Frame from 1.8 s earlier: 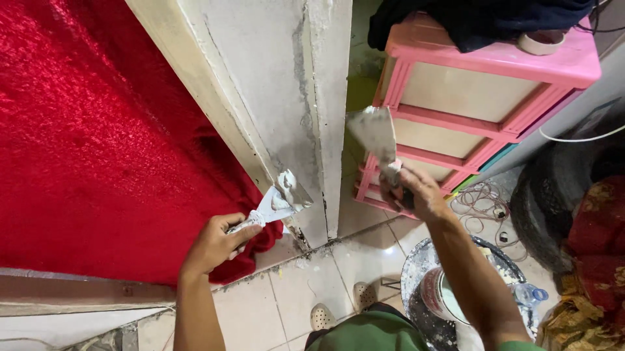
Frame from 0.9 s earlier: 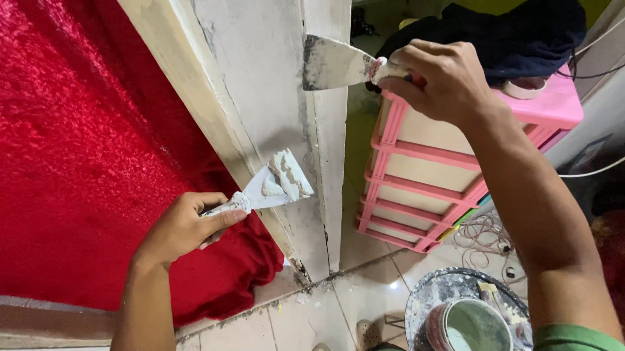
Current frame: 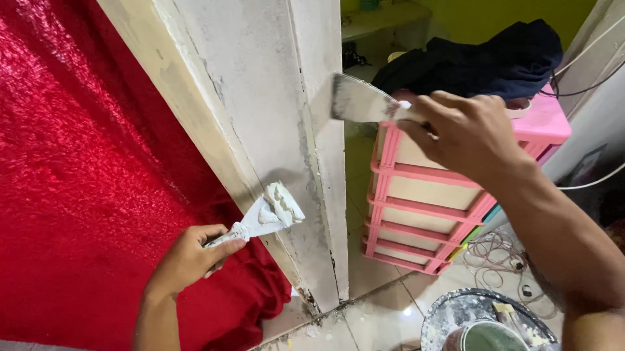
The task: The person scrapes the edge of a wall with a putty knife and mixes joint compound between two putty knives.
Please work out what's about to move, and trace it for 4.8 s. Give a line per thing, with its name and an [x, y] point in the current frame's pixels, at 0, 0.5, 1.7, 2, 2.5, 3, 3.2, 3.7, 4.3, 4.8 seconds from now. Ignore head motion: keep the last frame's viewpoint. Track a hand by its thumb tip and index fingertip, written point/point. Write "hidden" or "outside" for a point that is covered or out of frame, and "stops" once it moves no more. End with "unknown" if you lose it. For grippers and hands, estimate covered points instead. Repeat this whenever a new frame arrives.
putty knife loaded with white compound: [254, 223] [264, 222] [254, 230] [253, 231] [253, 231] [259, 236] [258, 236] [260, 237] [265, 236] [265, 235]
wide putty knife with dark and red handle: [389, 107] [352, 86] [358, 110] [391, 114] [367, 108] [344, 96] [349, 102] [351, 101] [353, 109] [365, 118]
left hand: [242, 242]/[233, 255] [253, 239]/[243, 252] [241, 249]/[236, 260] [242, 249]/[237, 260] [242, 248]/[237, 261] [247, 253]/[239, 266] [246, 254]/[241, 264] [249, 255]/[243, 266] stops
right hand: [400, 125]/[414, 116] [366, 99]/[380, 86] [376, 122]/[393, 112] [402, 130]/[408, 112] [384, 123]/[391, 106] [361, 107]/[374, 91] [367, 113]/[377, 101] [369, 115]/[381, 101] [367, 129]/[382, 117] [380, 136]/[397, 124]

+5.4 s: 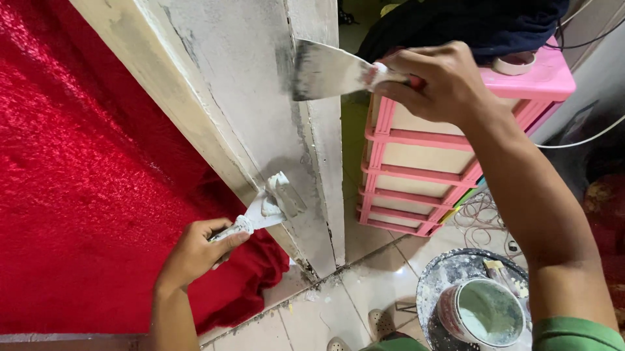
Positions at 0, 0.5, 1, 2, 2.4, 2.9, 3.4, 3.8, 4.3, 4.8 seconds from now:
putty knife loaded with white compound: [255, 217] [250, 220] [248, 218] [259, 216] [261, 215] [255, 217] [251, 219] [236, 224] [251, 210] [263, 212]
wide putty knife with dark and red handle: [357, 74] [369, 71] [386, 75] [340, 72] [366, 84] [372, 92] [330, 104] [375, 93] [338, 91] [372, 87]
left hand: [246, 234]/[240, 246] [239, 238]/[236, 248] [236, 237]/[232, 246] [249, 234]/[245, 243] [251, 232]/[247, 241] [244, 236]/[240, 245] [242, 237]/[237, 246] [226, 244]/[224, 251] [242, 227]/[241, 234] [252, 229]/[248, 239]
right hand: [379, 92]/[394, 78] [382, 86]/[398, 75] [395, 92]/[418, 82] [355, 85]/[376, 71] [380, 97]/[400, 86] [383, 106]/[403, 95] [344, 110]/[369, 97] [383, 105]/[403, 93] [351, 101]/[375, 94] [380, 107]/[394, 116]

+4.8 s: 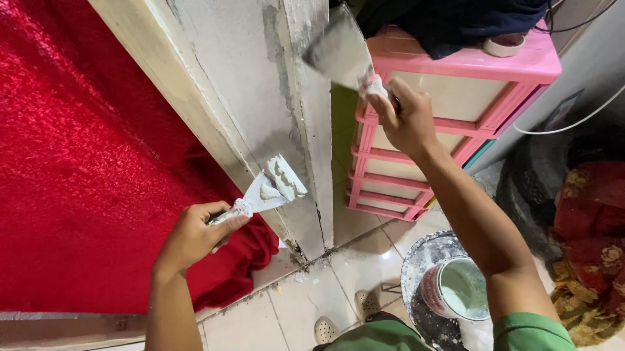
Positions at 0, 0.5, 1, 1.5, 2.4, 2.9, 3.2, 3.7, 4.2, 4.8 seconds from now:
putty knife loaded with white compound: [254, 201] [260, 204] [255, 207] [249, 212] [252, 209] [255, 208] [254, 207] [257, 210] [263, 211] [256, 213]
wide putty knife with dark and red handle: [363, 74] [332, 93] [332, 138] [337, 75] [345, 95] [331, 70] [351, 114] [336, 63] [336, 133] [340, 34]
left hand: [244, 218]/[239, 228] [250, 222]/[247, 228] [247, 223]/[244, 232] [239, 229]/[236, 239] [245, 225]/[240, 233] [246, 225]/[243, 233] [246, 224]/[242, 232] [249, 226]/[241, 239] [255, 227]/[251, 236] [247, 229]/[242, 240]
right hand: [371, 95]/[385, 105] [333, 118]/[344, 125] [339, 157]/[347, 163] [347, 90]/[359, 89] [353, 113]/[381, 118] [345, 88]/[368, 85] [356, 125]/[370, 130] [353, 86]/[363, 98] [349, 149]/[358, 154] [366, 48]/[395, 42]

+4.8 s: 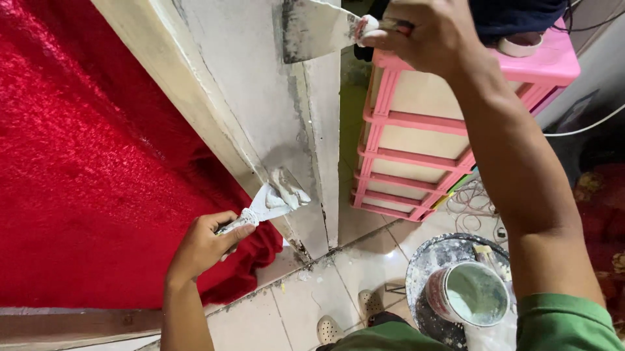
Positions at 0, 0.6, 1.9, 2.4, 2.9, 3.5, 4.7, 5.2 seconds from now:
putty knife loaded with white compound: [260, 210] [257, 197] [263, 195] [259, 194] [257, 199] [255, 203] [262, 203] [252, 208]
wide putty knife with dark and red handle: [350, 29] [355, 47] [380, 52] [379, 49] [364, 51] [370, 51] [360, 69] [384, 65]
left hand: [251, 226]/[245, 237] [247, 213]/[240, 224] [253, 211]/[245, 221] [251, 210]/[244, 221] [248, 216]/[243, 225] [247, 220]/[240, 230] [253, 219]/[249, 228] [243, 223]/[241, 232]
right hand: [376, 44]/[407, 38] [378, 65]/[401, 51] [390, 70]/[409, 63] [385, 66]/[412, 78] [372, 69]/[401, 76] [381, 69]/[400, 80] [375, 91]/[396, 87] [392, 84]/[418, 86]

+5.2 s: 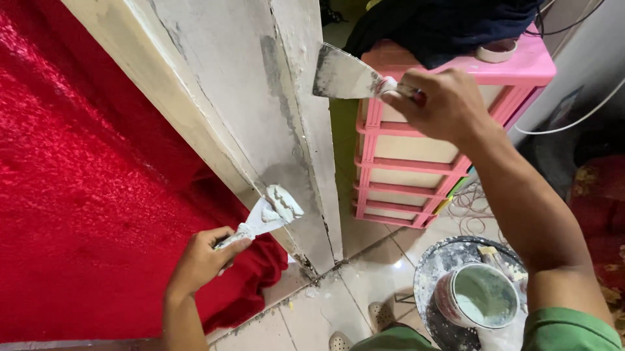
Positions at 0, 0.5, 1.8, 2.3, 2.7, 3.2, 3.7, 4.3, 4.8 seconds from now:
putty knife loaded with white compound: [255, 224] [258, 221] [249, 220] [253, 218] [254, 228] [260, 222] [260, 220] [270, 221] [268, 220]
wide putty knife with dark and red handle: [372, 83] [356, 97] [335, 110] [326, 117] [376, 121] [338, 86] [362, 114] [363, 125] [346, 126]
left hand: [246, 240]/[244, 248] [250, 237]/[246, 248] [241, 239]/[236, 249] [244, 237]/[239, 246] [247, 247]/[244, 254] [251, 239]/[246, 249] [251, 238]/[247, 246] [262, 237]/[255, 248] [261, 236]/[254, 246]
right hand: [382, 99]/[406, 100] [366, 111]/[381, 103] [349, 119]/[371, 106] [344, 129]/[368, 113] [381, 128]/[397, 118] [351, 105]/[379, 101] [368, 128]/[387, 141] [365, 138]/[379, 131] [352, 139]/[375, 138]

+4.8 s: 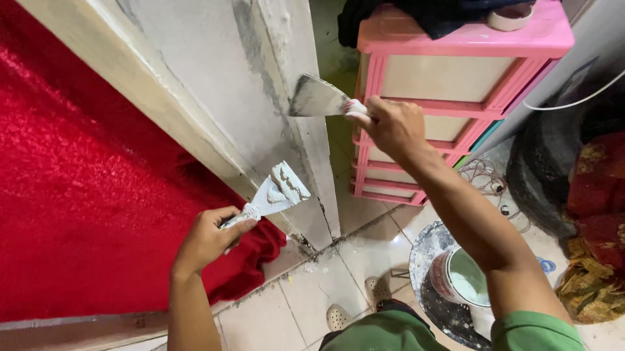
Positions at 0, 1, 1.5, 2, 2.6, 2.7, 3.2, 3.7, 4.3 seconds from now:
putty knife loaded with white compound: [261, 204] [263, 207] [271, 224] [283, 226] [282, 228] [280, 229] [271, 225] [270, 224] [260, 207]
wide putty knife with dark and red handle: [343, 104] [373, 134] [351, 168] [338, 185] [347, 206] [354, 207] [374, 208] [376, 166] [335, 101]
left hand: [253, 221]/[247, 231] [255, 224]/[248, 235] [263, 241]/[257, 245] [278, 241]/[269, 248] [279, 242]/[270, 246] [277, 243]/[270, 248] [265, 240]/[260, 253] [263, 242]/[264, 248] [257, 226]/[249, 244]
right hand: [348, 119]/[373, 118] [382, 141]/[392, 148] [369, 171]/[385, 173] [358, 196]/[362, 192] [364, 217]/[369, 211] [371, 215]/[380, 214] [397, 210]/[388, 233] [392, 169]/[382, 191] [350, 114]/[357, 99]

